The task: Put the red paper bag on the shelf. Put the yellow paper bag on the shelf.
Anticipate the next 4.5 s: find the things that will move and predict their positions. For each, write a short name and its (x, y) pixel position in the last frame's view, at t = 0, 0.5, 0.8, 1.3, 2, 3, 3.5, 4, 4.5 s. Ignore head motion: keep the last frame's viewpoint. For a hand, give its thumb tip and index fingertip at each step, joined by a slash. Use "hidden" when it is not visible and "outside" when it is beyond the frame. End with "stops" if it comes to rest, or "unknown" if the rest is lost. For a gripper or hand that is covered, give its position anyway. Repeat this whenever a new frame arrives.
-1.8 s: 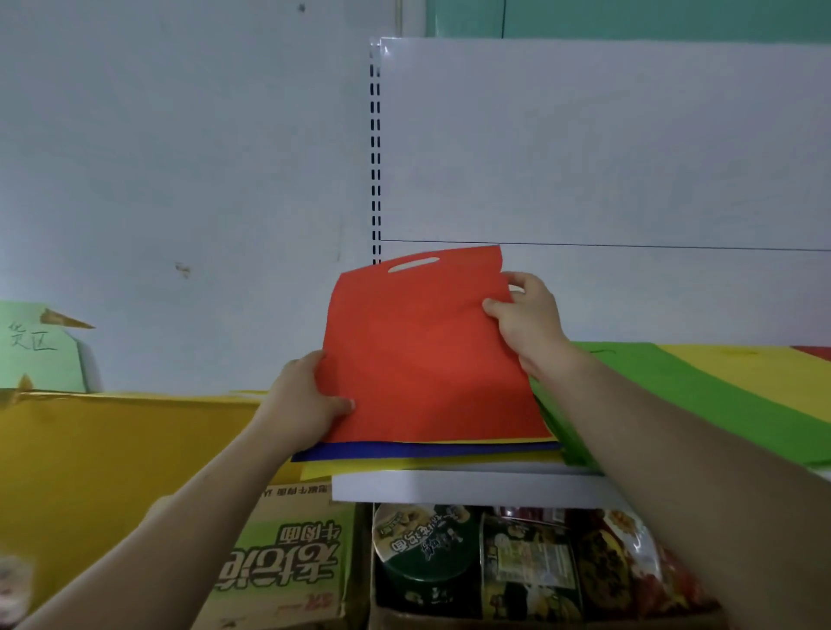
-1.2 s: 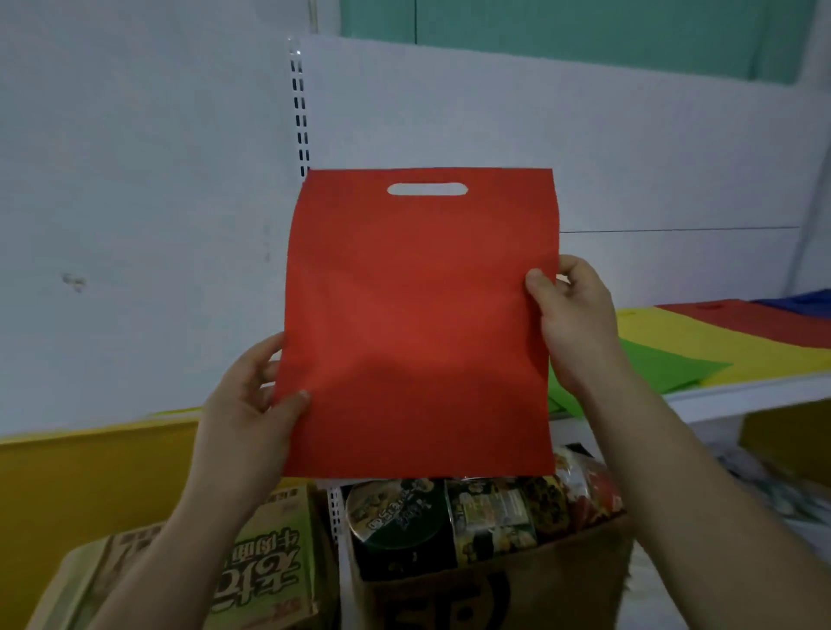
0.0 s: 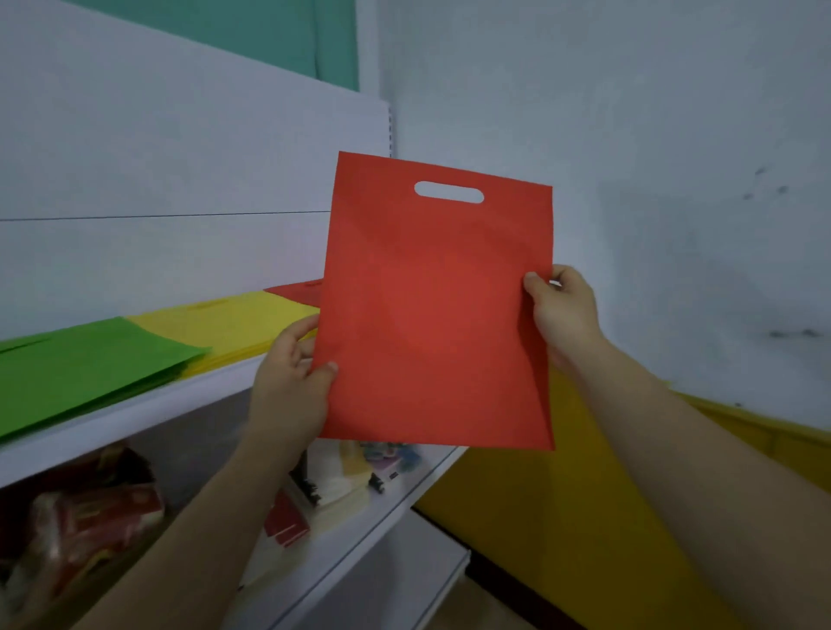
red bag with cut-out handle: (439, 304) (441, 277) (395, 268) (329, 291) (328, 311) (325, 310) (300, 298) stops
left hand: (331, 360)/(326, 312) (375, 299)/(370, 268) (348, 281)/(342, 254) (331, 286)/(313, 266) (380, 308)/(352, 296) (369, 299)/(338, 287) (303, 313)/(265, 292) outside outside
right hand: (529, 270)/(528, 272) (507, 241)/(506, 242) (451, 230)/(451, 232) (380, 247)/(375, 252) (369, 287)/(364, 284) (353, 276)/(347, 271) (277, 277)/(267, 264) outside outside

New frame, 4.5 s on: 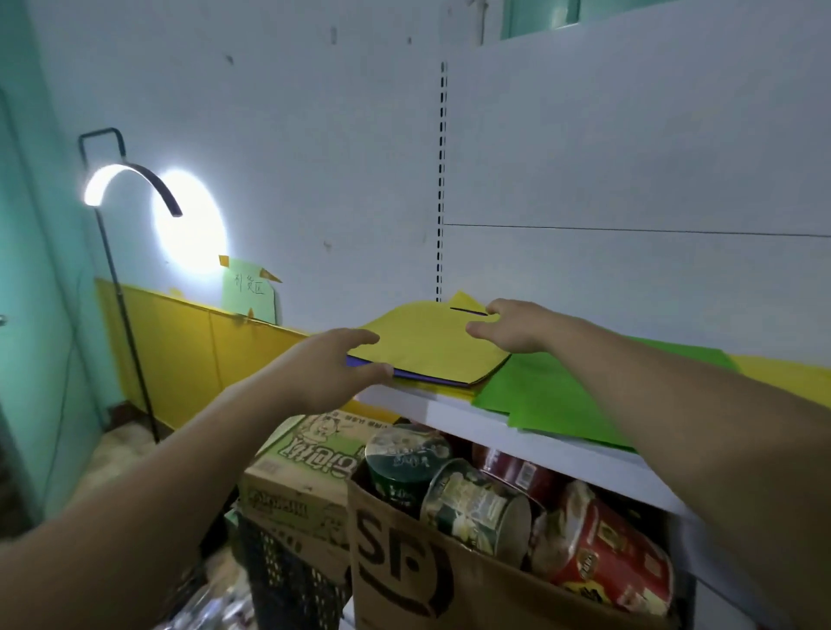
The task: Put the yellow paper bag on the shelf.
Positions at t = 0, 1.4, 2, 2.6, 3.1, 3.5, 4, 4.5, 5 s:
yellow bag with cut-out handle: (428, 340) (455, 355) (465, 313) (553, 326) outside hidden outside outside (783, 435)
left hand: (397, 363)/(382, 328) (374, 339)/(370, 318) (346, 315)/(344, 280) (349, 333)/(349, 294) (705, 575)/(718, 455) outside outside outside outside
right hand: (464, 322)/(488, 304) (483, 320)/(511, 297) (469, 259)/(478, 246) (572, 305)/(576, 282) unknown

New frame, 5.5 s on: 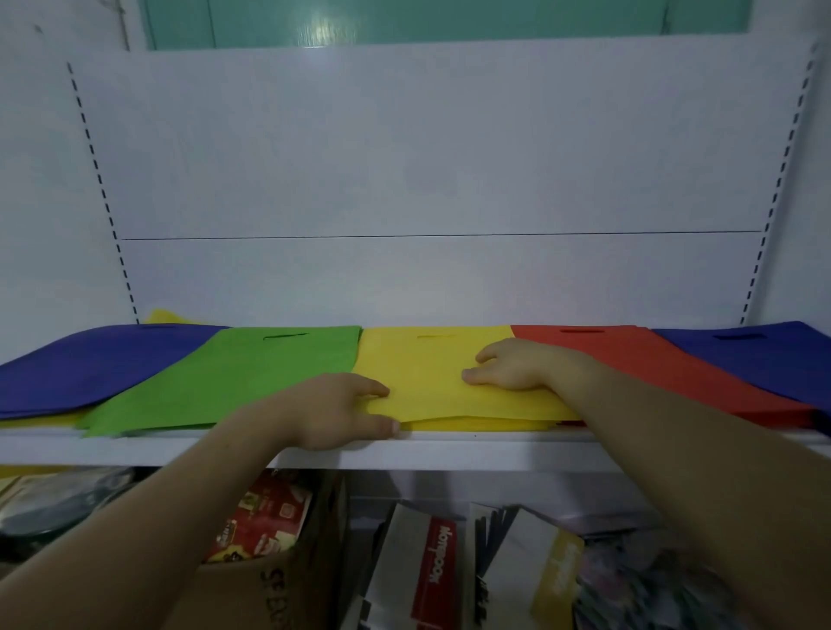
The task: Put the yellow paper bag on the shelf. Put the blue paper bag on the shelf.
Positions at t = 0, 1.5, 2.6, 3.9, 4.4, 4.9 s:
yellow bag with cut-out handle: (444, 374) (463, 372) stops
blue bag with cut-out handle: (104, 365) (104, 365) (133, 376) (117, 359) (104, 368) (35, 330)
left hand: (402, 426)/(393, 384) (93, 416)/(98, 372) outside/(7, 349) outside outside outside
right hand: (459, 370)/(476, 358) (198, 344)/(241, 322) (141, 341)/(190, 328) (134, 311)/(146, 296) (138, 327)/(152, 323) (57, 267)/(63, 253)

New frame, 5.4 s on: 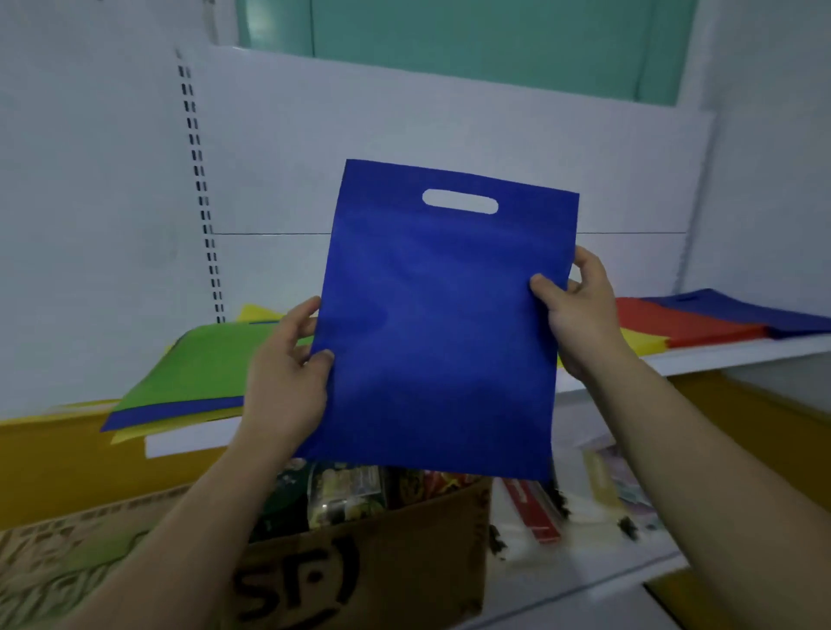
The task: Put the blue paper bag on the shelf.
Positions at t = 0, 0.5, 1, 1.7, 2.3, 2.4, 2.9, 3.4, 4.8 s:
blue bag with cut-out handle: (441, 321) (770, 346) outside (829, 287) (792, 283) (789, 285) (783, 311) (787, 308) (824, 297)
left hand: (322, 343)/(320, 290) (626, 354)/(628, 307) (718, 324)/(716, 292) (738, 294)/(734, 267) (722, 287)/(713, 262) (728, 291)/(716, 267) (740, 319)/(709, 306) (802, 331)/(743, 319) (713, 332)/(667, 306)
right hand: (536, 271)/(555, 241) outside outside outside (813, 255)/(821, 239) (801, 255)/(810, 239) (748, 298)/(739, 285) (742, 308)/(735, 311) (663, 297)/(643, 285)

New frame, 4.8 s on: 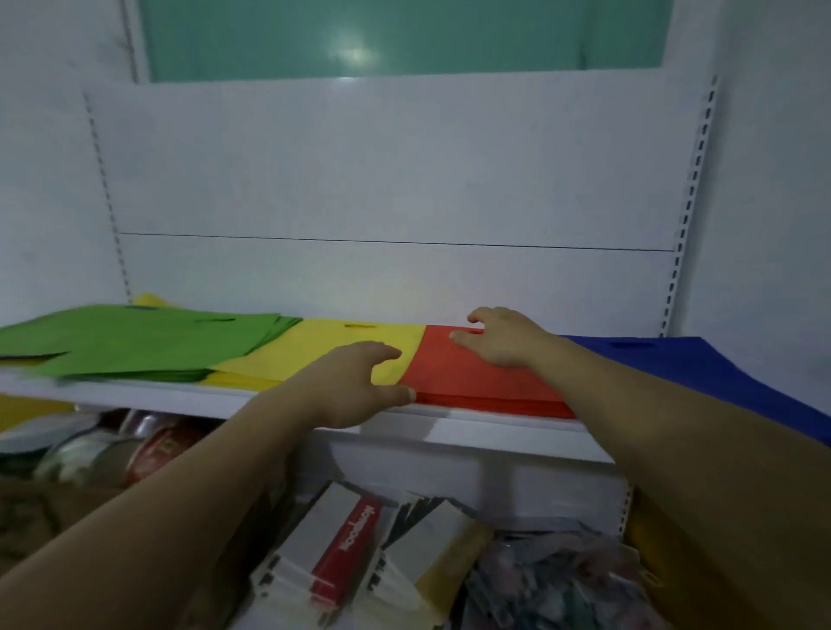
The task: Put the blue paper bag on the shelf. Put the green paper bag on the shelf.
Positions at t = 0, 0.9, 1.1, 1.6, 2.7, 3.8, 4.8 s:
green bag with cut-out handle: (71, 331) (71, 331) (71, 331) (71, 331) (92, 341) (73, 314) (46, 328)
left hand: (416, 390)/(402, 344) outside outside (21, 333)/(31, 314) outside/(10, 324) outside outside
right hand: (449, 333)/(469, 316) (87, 329)/(132, 313) (92, 314)/(134, 302) (124, 316)/(163, 305) (120, 323)/(168, 321) (86, 287)/(111, 266) (29, 300)/(51, 261)

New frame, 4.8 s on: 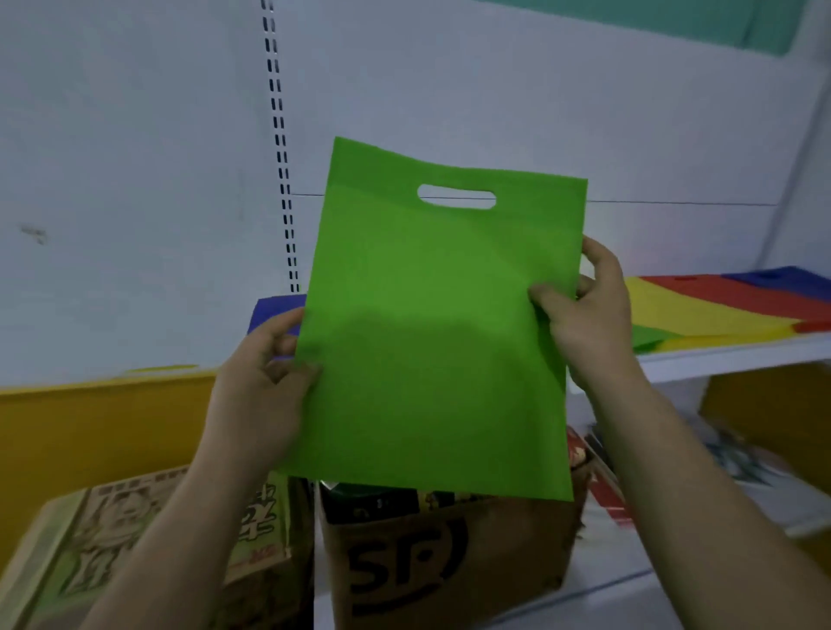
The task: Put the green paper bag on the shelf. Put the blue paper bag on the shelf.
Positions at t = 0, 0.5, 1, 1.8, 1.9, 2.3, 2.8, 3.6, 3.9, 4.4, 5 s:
green bag with cut-out handle: (439, 325) (668, 346) (706, 311) (559, 315) (559, 323) (552, 322) (548, 319) (529, 320) stops
blue bag with cut-out handle: (275, 314) (275, 314) (275, 314) (275, 314) (275, 314) (275, 314) (275, 314) (275, 314) (275, 314) (334, 346) (336, 345)
left hand: (311, 364)/(316, 314) (515, 365)/(523, 309) (572, 337)/(566, 289) (528, 330)/(483, 304) (526, 335)/(484, 312) (573, 366)/(516, 333) (540, 364)/(503, 333) (509, 343)/(467, 316) (415, 342)/(375, 321) (278, 345)/(248, 333) (288, 363)/(253, 342)
right hand: (537, 287)/(573, 236) (760, 318)/(806, 243) (762, 278)/(787, 223) (569, 274)/(570, 248) (560, 294)/(556, 268) (546, 309)/(541, 305) (542, 312)/(540, 308) (494, 296)/(485, 276) (432, 301)/(429, 279) (378, 311)/(397, 300) (394, 295)/(384, 262)

